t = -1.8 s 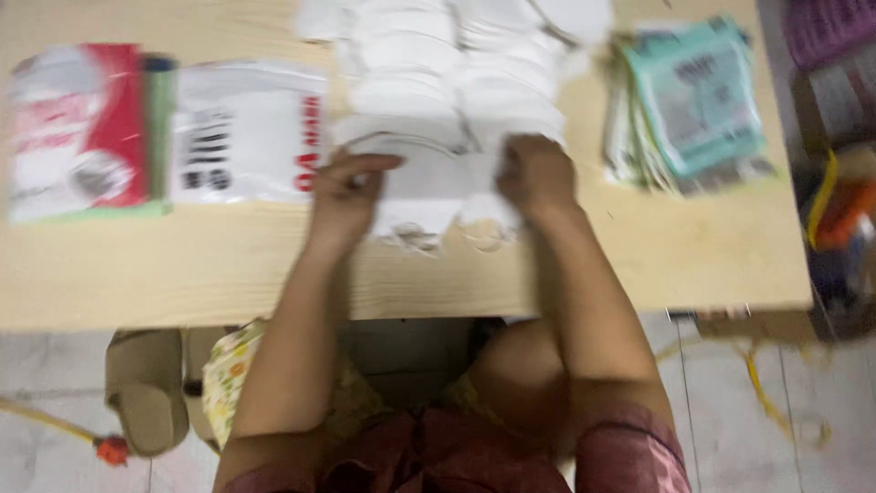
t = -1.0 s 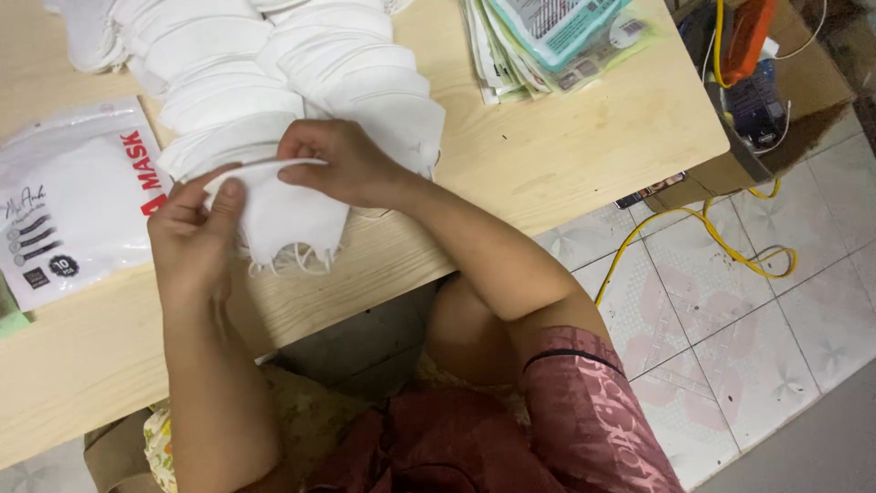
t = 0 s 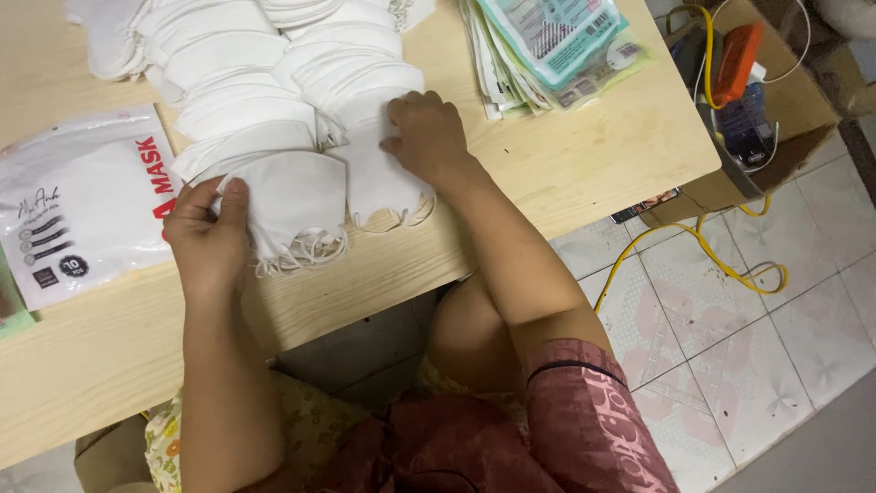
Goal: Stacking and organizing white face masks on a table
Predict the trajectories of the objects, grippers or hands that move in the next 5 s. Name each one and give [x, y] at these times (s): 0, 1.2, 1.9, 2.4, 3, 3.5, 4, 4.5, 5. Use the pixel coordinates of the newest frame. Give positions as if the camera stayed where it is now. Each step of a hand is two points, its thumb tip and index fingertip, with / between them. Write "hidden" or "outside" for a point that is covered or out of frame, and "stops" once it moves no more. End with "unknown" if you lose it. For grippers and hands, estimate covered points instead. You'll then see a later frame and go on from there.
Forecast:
stack of white masks: [285, 201] [292, 209] [287, 201] [283, 204] [266, 232] [282, 220] [285, 214] [293, 213] [282, 231]
white face mask: [386, 162] [311, 194] hidden hidden hidden hidden hidden hidden hidden
white face mask: hidden hidden [389, 155] [386, 155] [330, 227] [306, 207] hidden hidden hidden
white face mask: hidden hidden hidden hidden hidden hidden [393, 155] [363, 143] [320, 227]
left hand: [237, 182]/[238, 174] [230, 183]/[247, 175] [212, 190]/[232, 180] [209, 187]/[230, 178] [239, 185]/[257, 178] [251, 191]/[262, 180] [235, 189]/[247, 189] [246, 189]/[262, 186] [264, 191]/[274, 183]
right hand: [384, 145]/[396, 124] [314, 163]/[318, 156] [381, 146]/[383, 115] [392, 131]/[389, 107] [317, 183]/[315, 170] [333, 147]/[336, 142] [396, 138]/[396, 121] [372, 109]/[387, 74] [303, 194]/[305, 157]

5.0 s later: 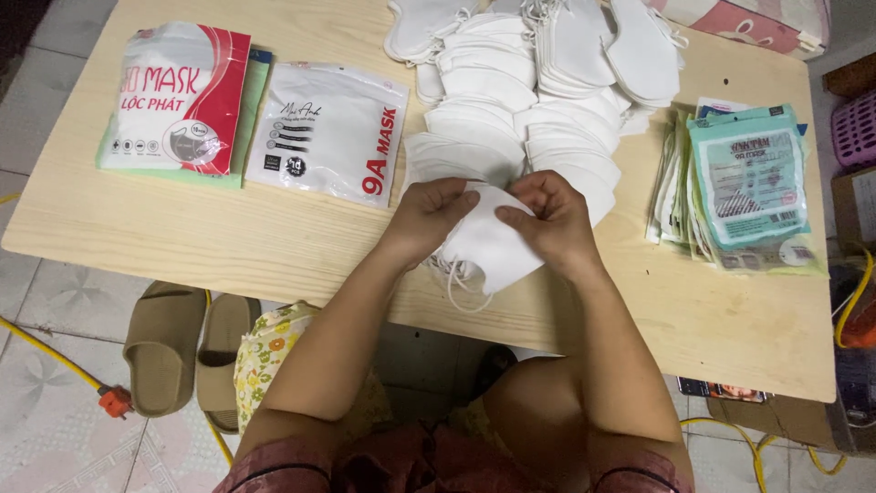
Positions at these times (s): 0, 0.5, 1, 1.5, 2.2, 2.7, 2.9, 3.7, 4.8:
stack of white masks: [463, 230] [418, 156] [402, 146] [377, 133] [332, 114] [382, 138] [406, 160] [471, 242] [469, 264]
fanned bunch of white masks: [463, 151] [469, 215] [462, 211] [467, 171] [452, 170] [534, 239] [542, 195] [553, 175] [553, 175]
white face mask: hidden hidden hidden hidden hidden hidden hidden [544, 218] [485, 263]
left hand: [477, 195]/[485, 193] [357, 123]/[362, 117] [332, 119]/[337, 115] [305, 112]/[310, 105] [248, 103]/[251, 91] [310, 110]/[312, 104] [350, 128]/[353, 119] [453, 212]/[457, 211] [469, 227]/[474, 223]
right hand: [495, 212]/[514, 188] [481, 203]/[496, 180] [458, 219]/[482, 166] [471, 186]/[483, 81] [461, 202]/[450, 148] [553, 251]/[557, 186] [562, 208]/[586, 152] [556, 200]/[560, 178] [498, 238]/[502, 232]

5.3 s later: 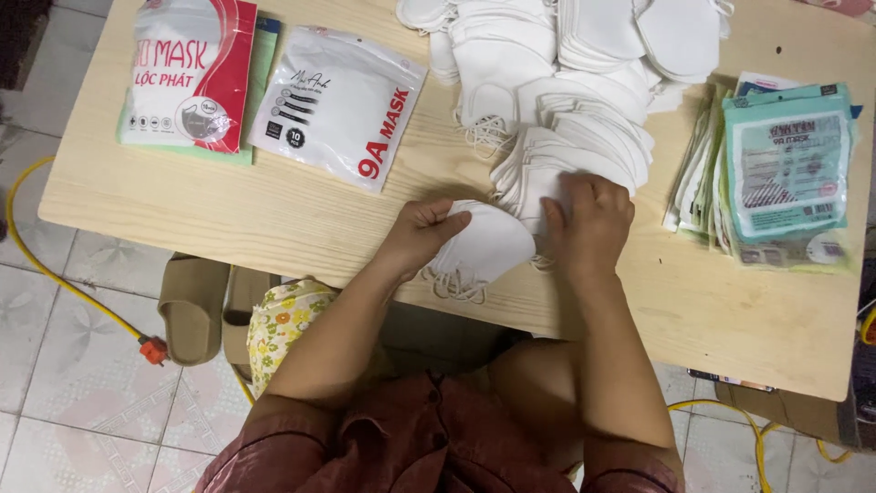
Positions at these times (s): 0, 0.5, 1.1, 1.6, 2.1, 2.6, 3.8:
stack of white masks: [483, 244] [485, 243] [464, 241] [477, 251] [482, 245] [480, 239] [488, 239]
white face mask: [550, 205] [555, 206] [517, 260] [493, 251] hidden hidden hidden
white face mask: hidden hidden hidden hidden [550, 213] [573, 199] hidden
left hand: [468, 216]/[471, 218] [469, 214]/[472, 213] [470, 206]/[475, 205] [469, 220]/[474, 215] [474, 214]/[475, 211] [465, 210]/[466, 209] [458, 216]/[461, 181]
right hand: [547, 198]/[566, 184] [562, 198]/[571, 191] [515, 235]/[525, 224] [507, 221]/[515, 210] [561, 199]/[572, 191] [621, 199]/[636, 202] [567, 194]/[574, 197]

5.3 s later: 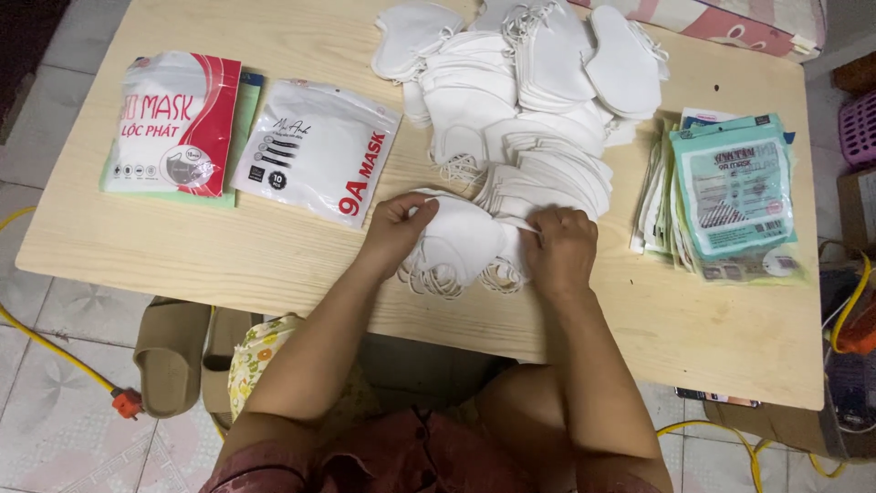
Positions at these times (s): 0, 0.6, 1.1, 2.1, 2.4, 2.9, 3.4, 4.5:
stack of white masks: [454, 238] [451, 244] [460, 265] [328, 182] [341, 192] [386, 217] [420, 247] [437, 249]
small bunch of white masks: hidden [437, 211] [437, 211] [436, 234] [435, 238] [515, 243] stops
white face mask: [517, 246] [500, 273] [479, 275] hidden hidden hidden hidden hidden
white face mask: hidden hidden hidden hidden hidden hidden [522, 238] [510, 255]
left hand: [433, 203]/[438, 201] [436, 223]/[450, 218] [446, 238]/[462, 235] [269, 169]/[278, 171] [280, 171]/[287, 172] [332, 185]/[338, 186] [388, 208]/[391, 210] [417, 226]/[426, 221]
right hand: [527, 227]/[534, 222] [505, 253]/[513, 242] [490, 249]/[496, 238] [437, 231]/[444, 192] [428, 237]/[434, 182] [523, 239]/[531, 204] [527, 230]/[536, 221] [526, 244]/[534, 230]

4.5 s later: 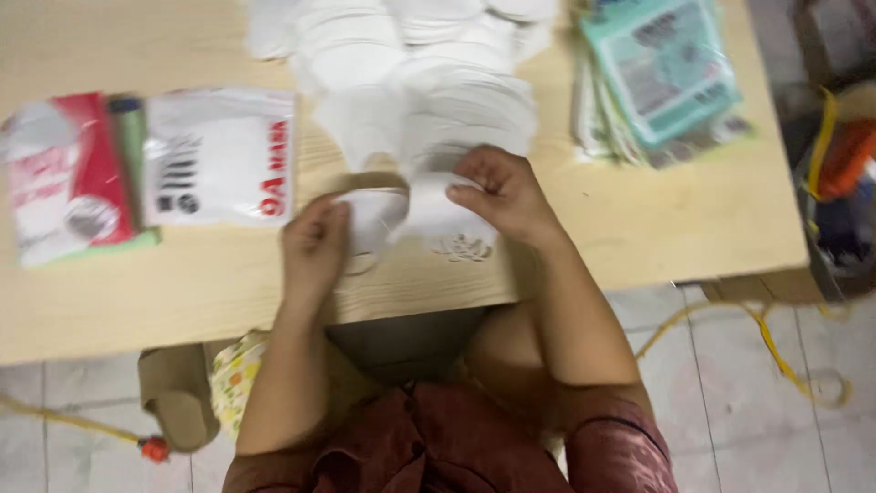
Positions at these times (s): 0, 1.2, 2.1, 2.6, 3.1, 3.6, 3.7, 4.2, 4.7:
stack of white masks: [370, 222] [383, 225] [364, 219] [384, 250] [388, 235] [378, 230] [375, 229] [386, 245] [387, 248]
white face mask: hidden [457, 190] [458, 204] [405, 245] hidden hidden hidden hidden hidden
white face mask: hidden hidden hidden hidden [457, 196] [457, 176] [457, 186] [409, 240] [395, 246]
left hand: [341, 205]/[348, 198] [344, 210]/[353, 199] [337, 206]/[350, 193] [370, 222]/[383, 216] [363, 220]/[374, 206] [350, 213]/[361, 198] [344, 208]/[355, 192] [359, 215]/[372, 223] [369, 213]/[384, 214]
right hand: [453, 190]/[458, 173] [464, 175]/[470, 161] [462, 177]/[466, 169] [402, 221]/[403, 207] [461, 180]/[465, 160] [476, 152]/[488, 145] [485, 160]/[503, 146] [412, 212]/[416, 199] [394, 217]/[398, 207]

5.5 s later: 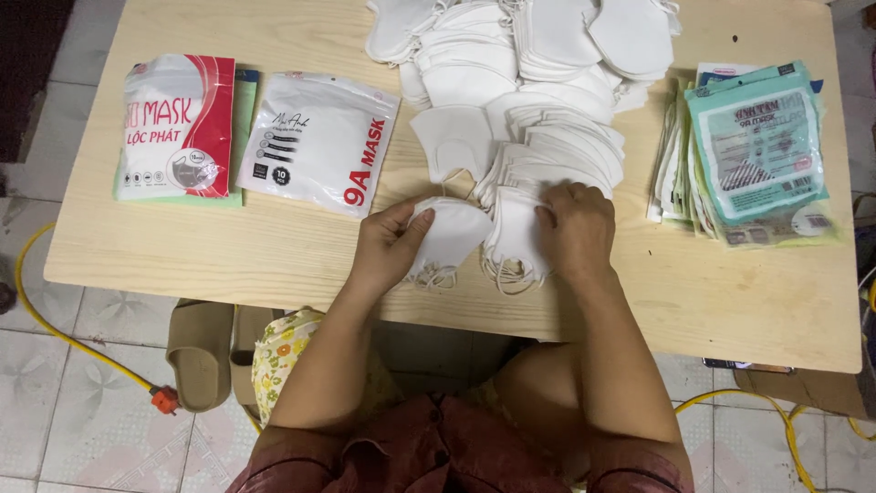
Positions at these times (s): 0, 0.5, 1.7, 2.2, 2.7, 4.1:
stack of white masks: [449, 234] [448, 233] [455, 242] [448, 235] [452, 253] [453, 242]
white face mask: hidden hidden [519, 228] [533, 216] [480, 256] hidden
left hand: [430, 214]/[439, 197] [428, 211]/[437, 195] [424, 224]/[431, 218] [428, 211]/[436, 198] [431, 223]/[438, 219] [435, 216]/[439, 199]
right hand: [543, 209]/[548, 199] [538, 210]/[540, 203] [525, 217]/[538, 191] [559, 193]/[570, 192] [487, 234]/[493, 220] [566, 191]/[578, 188]

